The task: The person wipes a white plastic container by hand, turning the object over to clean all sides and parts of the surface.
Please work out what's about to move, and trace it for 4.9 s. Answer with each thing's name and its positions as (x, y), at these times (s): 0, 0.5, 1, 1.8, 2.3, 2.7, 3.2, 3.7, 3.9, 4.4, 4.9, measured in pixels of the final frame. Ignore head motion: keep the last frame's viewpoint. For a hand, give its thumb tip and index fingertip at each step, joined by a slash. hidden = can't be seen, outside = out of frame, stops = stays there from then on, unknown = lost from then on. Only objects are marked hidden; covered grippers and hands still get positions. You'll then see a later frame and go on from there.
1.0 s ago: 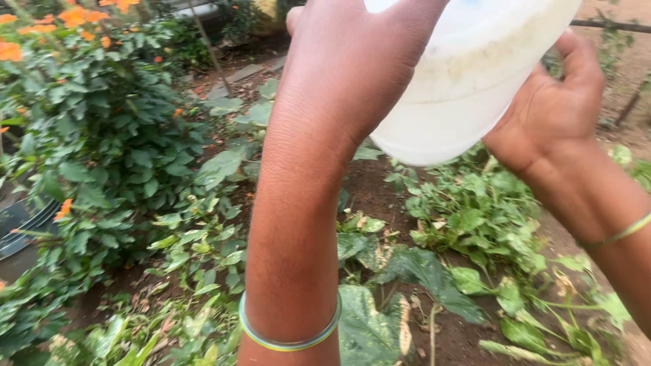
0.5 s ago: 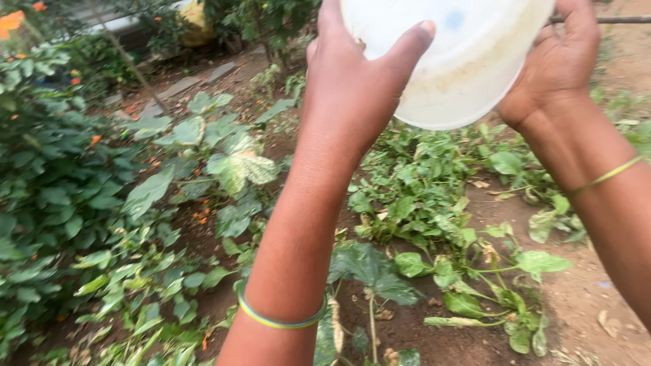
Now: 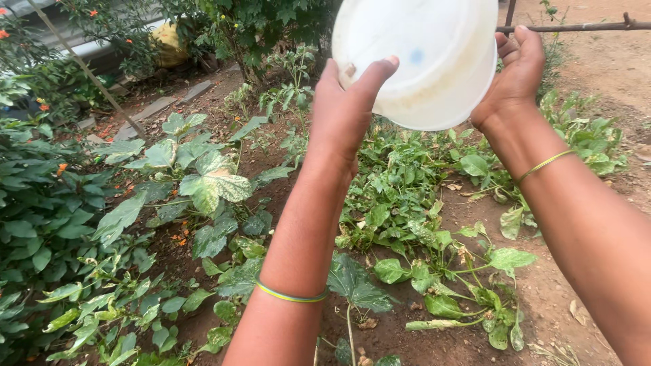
white plastic container: (415, 49) (427, 52) (361, 61) (383, 58) (355, 81) (336, 83) (369, 67) (396, 63) (410, 66) (404, 76) (421, 69)
left hand: (393, 64)/(366, 52) (381, 55)/(364, 46) (320, 70)/(290, 67) (354, 84)/(318, 86) (324, 85)/(302, 104) (301, 84)/(276, 98) (334, 83)/(295, 76) (372, 84)/(332, 57) (388, 92)/(348, 66) (383, 101)/(351, 80) (400, 98)/(357, 70)
right hand: (525, 25)/(497, 35) (496, 42)/(459, 23) (425, 51)/(387, 37) (470, 45)/(432, 36) (435, 70)/(413, 74) (412, 72)/(384, 72) (444, 53)/(402, 43) (478, 55)/(453, 52) (486, 61)/(459, 57) (474, 76)/(453, 77) (496, 65)/(469, 62)

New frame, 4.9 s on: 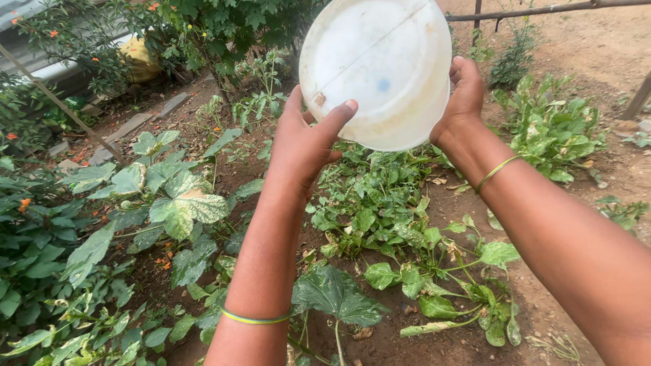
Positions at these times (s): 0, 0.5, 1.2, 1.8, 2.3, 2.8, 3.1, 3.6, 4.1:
white plastic container: (376, 70) (360, 76) (315, 84) (319, 94) (362, 99) (384, 82) (387, 82) (442, 72) (581, 30)
left hand: (352, 107)/(307, 79) (332, 112)/(303, 92) (293, 120)/(256, 84) (284, 114)/(271, 108) (287, 98)/(307, 117) (278, 111)/(308, 95) (293, 122)/(314, 99) (342, 117)/(348, 98) (480, 91)/(454, 100)
right hand: (456, 56)/(428, 56) (442, 67)/(427, 79) (389, 77)/(356, 73) (399, 75)/(387, 89) (456, 59)/(447, 71) (474, 50)/(483, 4) (488, 37)/outside (548, 15)/outside outside

